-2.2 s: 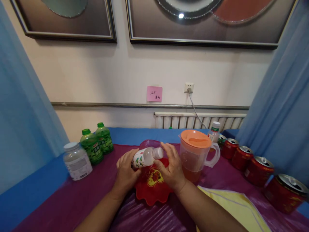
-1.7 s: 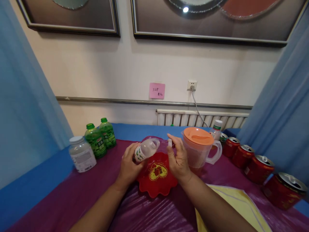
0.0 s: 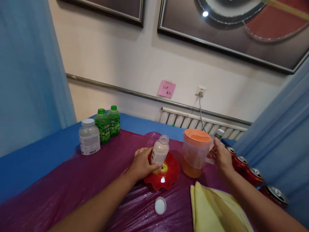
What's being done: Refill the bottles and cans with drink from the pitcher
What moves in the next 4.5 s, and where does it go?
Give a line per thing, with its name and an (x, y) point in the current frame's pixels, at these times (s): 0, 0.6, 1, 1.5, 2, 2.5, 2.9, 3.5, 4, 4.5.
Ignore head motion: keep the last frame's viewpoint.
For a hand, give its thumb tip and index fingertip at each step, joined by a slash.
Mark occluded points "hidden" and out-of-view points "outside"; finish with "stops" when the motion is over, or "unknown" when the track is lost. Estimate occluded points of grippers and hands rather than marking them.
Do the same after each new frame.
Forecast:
left hand: (160, 165)/(156, 150) (159, 168)/(157, 151) (161, 170)/(158, 154) (162, 172)/(159, 155) (162, 173)/(159, 156) stops

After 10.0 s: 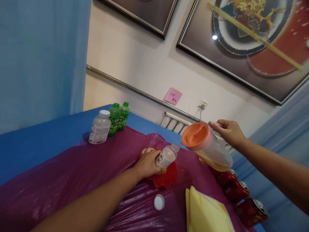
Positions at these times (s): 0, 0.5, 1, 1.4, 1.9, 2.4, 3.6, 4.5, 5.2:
clear pitcher with orange lid: (207, 146) (207, 147) (207, 147) (207, 147) (207, 147) (207, 148) (208, 149) (207, 150) (201, 157)
right hand: (208, 123)/(223, 132) (208, 123)/(223, 132) (208, 123)/(221, 132) (208, 122)/(222, 132) (208, 123)/(221, 133) (208, 123)/(222, 133) (208, 125)/(223, 133) (208, 125)/(223, 134) (218, 138)/(220, 149)

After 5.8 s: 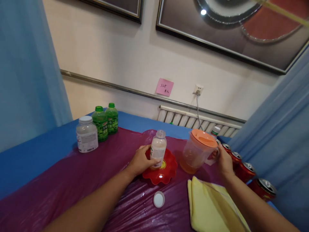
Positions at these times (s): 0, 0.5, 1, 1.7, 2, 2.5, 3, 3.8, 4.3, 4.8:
clear bottle with white leaf-print label: (158, 150) (157, 150) (157, 153) (161, 158) (163, 158) stops
white bottle cap: (159, 199) (159, 199) (168, 176) (180, 144) (176, 147) (176, 149) (176, 151) stops
left hand: (159, 161)/(155, 147) (158, 160)/(155, 145) (159, 162)/(156, 147) (163, 167)/(163, 153) (163, 168)/(164, 154) (163, 171)/(164, 154) stops

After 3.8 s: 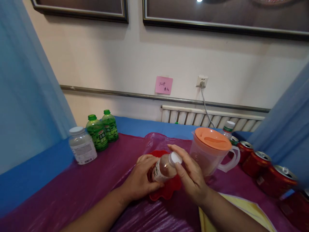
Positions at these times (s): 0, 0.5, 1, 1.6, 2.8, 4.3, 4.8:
clear bottle with white leaf-print label: (164, 169) (164, 168) (164, 169) (163, 168) (174, 169) (234, 148) (234, 148)
white bottle cap: (176, 159) (175, 158) (176, 160) (174, 158) (188, 149) (240, 137) (240, 137)
left hand: (164, 186)/(164, 165) (163, 186)/(164, 165) (164, 185)/(164, 165) (164, 185)/(164, 165) (156, 174)/(157, 152) (153, 166)/(156, 159) unknown
right hand: (176, 166)/(172, 149) (176, 167)/(177, 150) (174, 169)/(180, 150) (176, 167)/(180, 148) (179, 160)/(182, 149) (248, 131)/(258, 124) (66, 169)/(63, 150)

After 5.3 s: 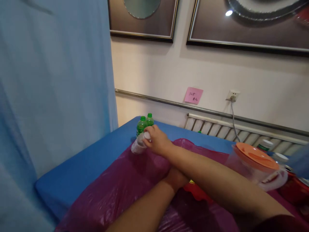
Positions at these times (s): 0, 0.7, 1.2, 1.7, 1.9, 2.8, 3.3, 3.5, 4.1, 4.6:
clear bottle with white and pink label: (139, 144) (199, 156) (197, 154) (197, 155) (197, 156) (198, 156) (200, 157) (200, 157) (196, 155) (194, 151)
white bottle cap: (147, 135) (221, 161) (221, 157) (223, 159) (222, 159) (223, 157) (227, 160) (227, 160) (238, 160) (234, 194)
left hand: (192, 164)/(197, 161) (190, 160)/(196, 145) (188, 158)/(194, 146) (187, 159)/(193, 147) (188, 160)/(193, 147) (191, 161)/(193, 147) (193, 162)/(195, 148) (194, 162)/(196, 148) (195, 161)/(194, 147) (203, 164)/(194, 148)
right hand: (145, 139)/(145, 131) (220, 160)/(222, 156) (222, 158)/(221, 153) (224, 160)/(222, 154) (223, 162)/(222, 155) (225, 163)/(228, 150) (227, 164)/(228, 152) (225, 164)/(228, 151) (241, 165)/(239, 152) (228, 198)/(237, 194)

